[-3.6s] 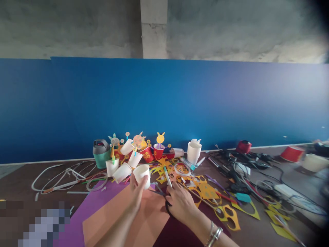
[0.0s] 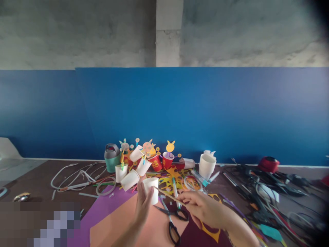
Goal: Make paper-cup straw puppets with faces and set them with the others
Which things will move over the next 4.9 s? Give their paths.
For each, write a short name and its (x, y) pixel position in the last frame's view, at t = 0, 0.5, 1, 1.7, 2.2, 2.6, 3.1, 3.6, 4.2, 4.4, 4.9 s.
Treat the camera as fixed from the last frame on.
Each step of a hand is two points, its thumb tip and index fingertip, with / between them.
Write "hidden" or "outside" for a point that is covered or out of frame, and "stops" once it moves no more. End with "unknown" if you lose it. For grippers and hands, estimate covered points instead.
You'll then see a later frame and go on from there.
white paper cup: (152, 191) (156, 195) (158, 192) (157, 195) (160, 190) (154, 189) stops
thin tan straw: (174, 198) (174, 200) (174, 198) (174, 199) (173, 198) (171, 199) (170, 203) (176, 221) stops
left hand: (152, 186)/(147, 177) (156, 190)/(156, 186) (156, 188)/(156, 188) (155, 189)/(156, 189) (160, 196)/(155, 181) (160, 194)/(153, 178) (159, 193)/(153, 178) (158, 194)/(154, 179) stops
right hand: (188, 207)/(177, 206) (191, 210)/(182, 213) (190, 210)/(179, 207) (190, 205)/(181, 212) (185, 204)/(175, 208) (181, 204)/(171, 203) (178, 208)/(167, 203) (174, 216)/(169, 219) (175, 218)/(168, 220) stops

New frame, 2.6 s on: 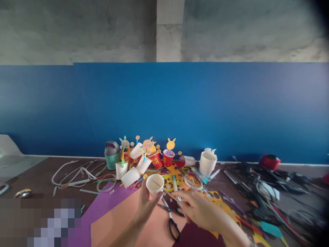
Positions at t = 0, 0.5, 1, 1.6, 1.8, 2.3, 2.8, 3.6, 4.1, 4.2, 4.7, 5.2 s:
white paper cup: (155, 186) (154, 186) (154, 186) (154, 186) (154, 186) (154, 186) (154, 186) (152, 183) (152, 183) (152, 183) (148, 182) (153, 185)
thin tan straw: (172, 196) (171, 200) (177, 218) (177, 219) (178, 218) (176, 217) (176, 217) (171, 201) (174, 205) (173, 201) (174, 199) (181, 192)
left hand: (161, 191)/(153, 176) (160, 191)/(153, 176) (158, 191)/(154, 177) (159, 192)/(154, 178) (159, 192)/(154, 177) (159, 192)/(155, 178) (159, 192)/(155, 178) (157, 187)/(153, 177) (157, 187)/(153, 177) (157, 187)/(153, 177) (156, 184)/(150, 174) (160, 189)/(153, 176)
right hand: (182, 201)/(171, 200) (178, 205)/(167, 201) (174, 213)/(169, 216) (176, 215)/(168, 217) (175, 215)/(167, 216) (174, 216)/(167, 217) (174, 216)/(167, 217) (168, 200)/(166, 206) (167, 198)/(164, 200) (168, 196)/(164, 197) (184, 208)/(179, 212) (183, 206)/(176, 199)

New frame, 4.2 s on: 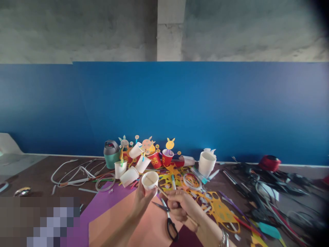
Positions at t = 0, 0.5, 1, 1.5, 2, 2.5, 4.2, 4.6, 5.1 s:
white paper cup: (150, 183) (147, 182) (152, 184) (149, 182) (158, 189) (161, 192) (161, 190) (163, 193) (152, 183)
black-handled scissors: (169, 214) (169, 214) (169, 214) (172, 209) (173, 202) (172, 203) (167, 200) (169, 206) (166, 216)
thin tan straw: (171, 201) (172, 199) (179, 192) hidden hidden hidden hidden hidden hidden
left hand: (155, 187)/(152, 177) (154, 183)/(148, 174) (158, 189)/(151, 176) (154, 186)/(148, 176) (162, 196)/(157, 179) (165, 198)/(161, 183) (165, 197)/(160, 183) (163, 200)/(162, 185) (156, 186)/(149, 176)
right hand: (166, 196)/(162, 196) (182, 208)/(176, 212) (181, 206)/(174, 199) (180, 209)/(169, 189) (174, 189)/(166, 186) (174, 191)/(167, 192) (167, 190)/(162, 189) (173, 194)/(165, 192) (176, 208)/(165, 202)

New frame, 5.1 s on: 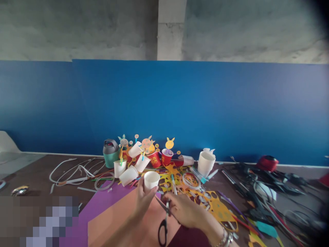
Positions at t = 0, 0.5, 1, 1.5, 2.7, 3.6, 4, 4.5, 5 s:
white paper cup: (151, 182) (151, 182) (155, 185) (157, 186) (156, 185) (175, 206) (170, 218) (166, 198) (166, 198)
black-handled scissors: (167, 215) (165, 223) stops
thin tan straw: hidden hidden (174, 194) (174, 195) (179, 215) (188, 191) (192, 182) (188, 175) (187, 176)
left hand: (155, 186)/(149, 176) (156, 186)/(151, 175) (158, 191)/(153, 177) (160, 193)/(154, 177) (157, 192)/(153, 176) (175, 227)/(177, 196) (165, 232)/(177, 202) (166, 208)/(170, 189) (167, 209)/(169, 188)

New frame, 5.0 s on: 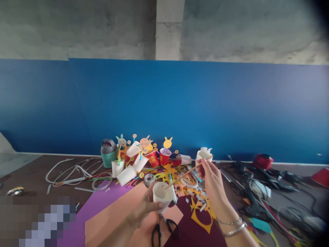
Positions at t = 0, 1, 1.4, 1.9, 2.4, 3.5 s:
white paper cup: (163, 196) (167, 202) (166, 201) (166, 200) (166, 203) hidden
thin tan straw: (184, 175) (180, 187) (178, 188) (178, 187) (179, 187) hidden
left hand: (164, 207)/(166, 187) (163, 212)/(169, 192) (163, 211)/(169, 190) (162, 211)/(169, 190) (163, 214)/(170, 194) unknown
right hand: (201, 159)/(198, 163) (190, 164)/(190, 171) (187, 166)/(189, 173) (187, 165)/(188, 172) (186, 166)/(188, 174) (170, 179)/(173, 195)

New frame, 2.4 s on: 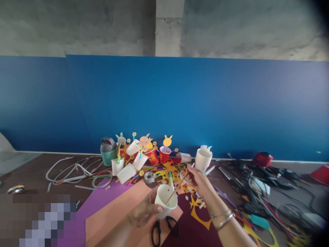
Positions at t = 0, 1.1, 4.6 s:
black-handled scissors: (162, 224) (162, 224) (156, 211)
right hand: (185, 164)/(188, 172) (170, 177)/(173, 193) (166, 206)/(152, 188)

